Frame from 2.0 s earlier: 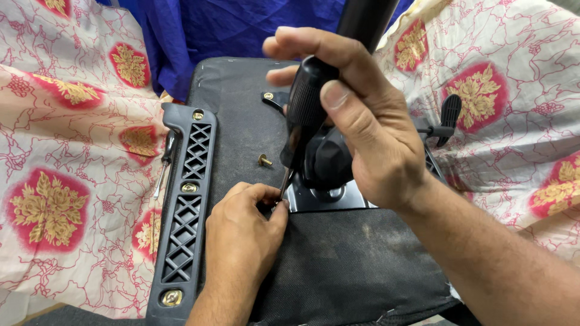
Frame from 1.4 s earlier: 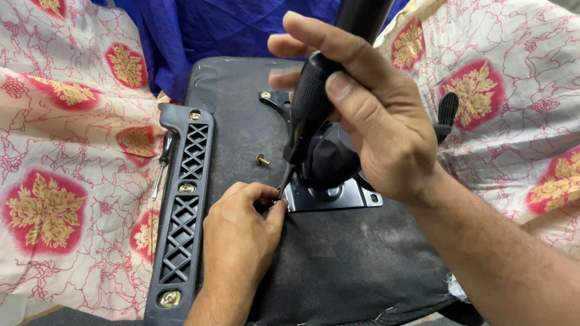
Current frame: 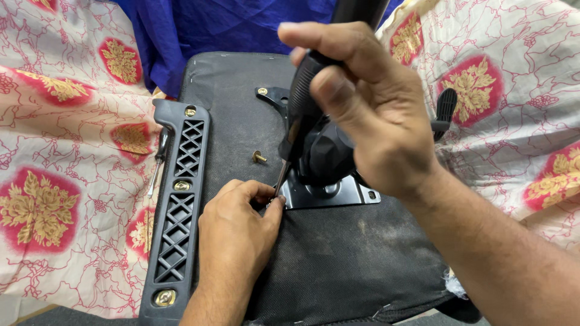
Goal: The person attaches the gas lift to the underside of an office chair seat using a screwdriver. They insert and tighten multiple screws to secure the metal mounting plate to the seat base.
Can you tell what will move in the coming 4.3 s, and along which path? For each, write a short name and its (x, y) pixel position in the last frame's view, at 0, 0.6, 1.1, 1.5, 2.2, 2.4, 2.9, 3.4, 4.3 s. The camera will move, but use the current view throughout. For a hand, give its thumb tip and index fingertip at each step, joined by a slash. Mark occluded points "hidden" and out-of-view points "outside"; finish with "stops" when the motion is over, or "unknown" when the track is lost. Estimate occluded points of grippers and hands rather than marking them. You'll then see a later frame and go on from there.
large black-handled screwdriver: (297, 127) (294, 129) (293, 127) (313, 133) (303, 125) (294, 126) (296, 123) (304, 128) (290, 129)
right hand: (300, 73)/(287, 32) (296, 99)/(293, 64) (282, 96)/(286, 63) (296, 69)/(292, 46) (300, 85)/(294, 52) (290, 79)/(277, 51) (304, 79)/(281, 46) (299, 85)/(289, 46) (282, 97)/(276, 54)

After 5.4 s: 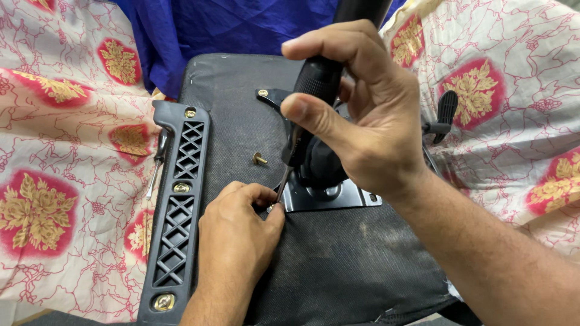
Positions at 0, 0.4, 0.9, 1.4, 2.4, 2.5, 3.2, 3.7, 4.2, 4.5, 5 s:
large black-handled screwdriver: (302, 130) (295, 130) (308, 133) (297, 129) (308, 133) (292, 131) (291, 130) (303, 124) (304, 125) (311, 124) (319, 107)
left hand: (279, 203)/(271, 195) (279, 204)/(272, 195) (278, 205)/(271, 196) (277, 204)/(271, 195) (282, 203)/(273, 196) (280, 203)/(272, 196) (312, 180)/(274, 130) (339, 112)/(336, 123) (332, 95)/(318, 93) (362, 137)/(353, 138) (365, 102)/(345, 110)
right hand: (297, 110)/(305, 71) (290, 99)/(293, 59) (300, 90)/(305, 57) (290, 94)/(280, 50) (289, 94)/(299, 53) (288, 114)/(278, 50) (294, 117)/(300, 56) (310, 112)/(305, 51) (311, 91)/(295, 49) (335, 79)/(296, 54) (330, 73)/(289, 35)

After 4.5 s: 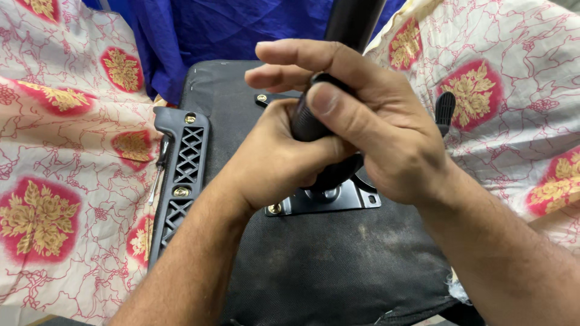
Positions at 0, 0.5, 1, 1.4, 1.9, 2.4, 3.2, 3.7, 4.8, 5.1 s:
large black-handled screwdriver: (304, 129) (312, 112) (302, 131) (289, 122) (312, 86) (291, 102) (308, 114) (296, 101) (338, 119) (492, 130)
left hand: (355, 141)/(349, 141) (357, 106)/(340, 114) (329, 108)/(313, 106) (334, 113)/(325, 135) (343, 90)/(338, 112) (342, 84)/(335, 95) (343, 82)/(325, 87) (343, 87)/(329, 105) (378, 123)/(375, 95) (259, 138)/(263, 121)
right hand: (321, 86)/(286, 63) (317, 80)/(280, 45) (306, 93)/(279, 54) (297, 79)/(265, 42) (306, 99)/(282, 60) (315, 89)/(281, 58) (304, 83)/(280, 47) (311, 73)/(273, 48) (359, 74)/(325, 72) (573, 37)/(505, 63)

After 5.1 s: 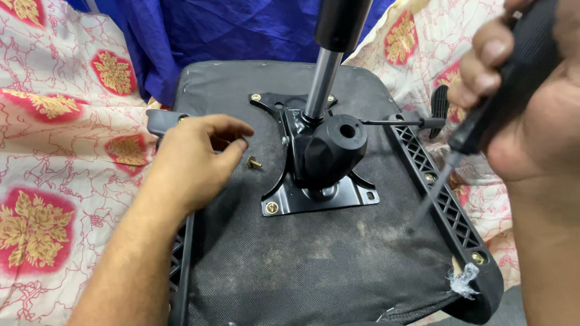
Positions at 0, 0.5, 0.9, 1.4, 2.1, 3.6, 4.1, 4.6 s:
large black-handled screwdriver: (480, 122) (432, 241) (434, 254) (439, 254) (448, 239) (453, 159) (465, 127) (455, 127)
brass screw with washer: (254, 163) (250, 159) (254, 159) (314, 197) (377, 201) (376, 190) stops
left hand: (247, 140)/(251, 121) (251, 165)/(252, 153) (257, 162)/(257, 151) (325, 199)/(319, 197) (370, 192)/(370, 198) (385, 191)/(375, 185) (380, 190)/(372, 185) (379, 191)/(370, 183)
right hand: (557, 25)/(491, 53) (391, 173)/(379, 176) (389, 186)/(377, 187) (407, 176)/(387, 182) (422, 159)/(397, 166) (492, 100)/(470, 87) (537, 84)/(525, 66) (514, 83)/(510, 59)

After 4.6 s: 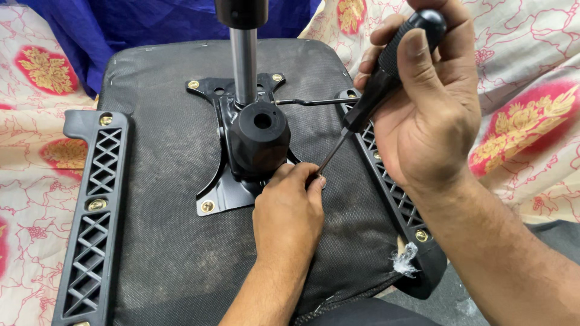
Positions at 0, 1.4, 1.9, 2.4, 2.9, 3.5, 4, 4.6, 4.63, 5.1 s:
large black-handled screwdriver: (370, 102) (365, 101) (344, 96) (344, 95) (348, 92) (347, 90) (359, 103) (343, 95) (346, 95) (378, 105)
right hand: (419, 44)/(418, 17) (394, 55)/(406, 29) (349, 54)/(375, 14) (351, 44)/(373, 6) (371, 58)/outside (373, 45)/(384, 6) (348, 61)/(374, 30) (359, 58)/(372, 15) (357, 58)/(375, 15) (375, 76)/(427, 16)

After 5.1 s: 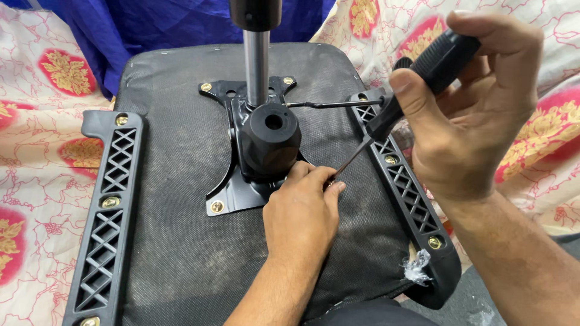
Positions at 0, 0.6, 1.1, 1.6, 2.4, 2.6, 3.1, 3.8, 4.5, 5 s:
large black-handled screwdriver: (395, 110) (390, 105) (408, 122) (401, 112) (403, 114) (395, 114) (406, 108) (400, 109) (404, 109) (395, 104)
left hand: (339, 183)/(332, 174) (340, 185)/(333, 176) (340, 186)/(333, 178) (341, 185)/(333, 175) (337, 183)/(329, 175) (340, 182)/(328, 179) (337, 181)/(327, 178) (319, 153)/(245, 112) (304, 151)/(266, 117) (306, 150)/(268, 115)
right hand: (394, 82)/(449, 23) (417, 73)/(453, 41) (432, 90)/(475, 56) (423, 104)/(471, 34) (429, 108)/(468, 46) (404, 94)/(450, 28) (424, 92)/(464, 34) (413, 92)/(462, 25) (418, 101)/(467, 48) (412, 80)/(460, 16)

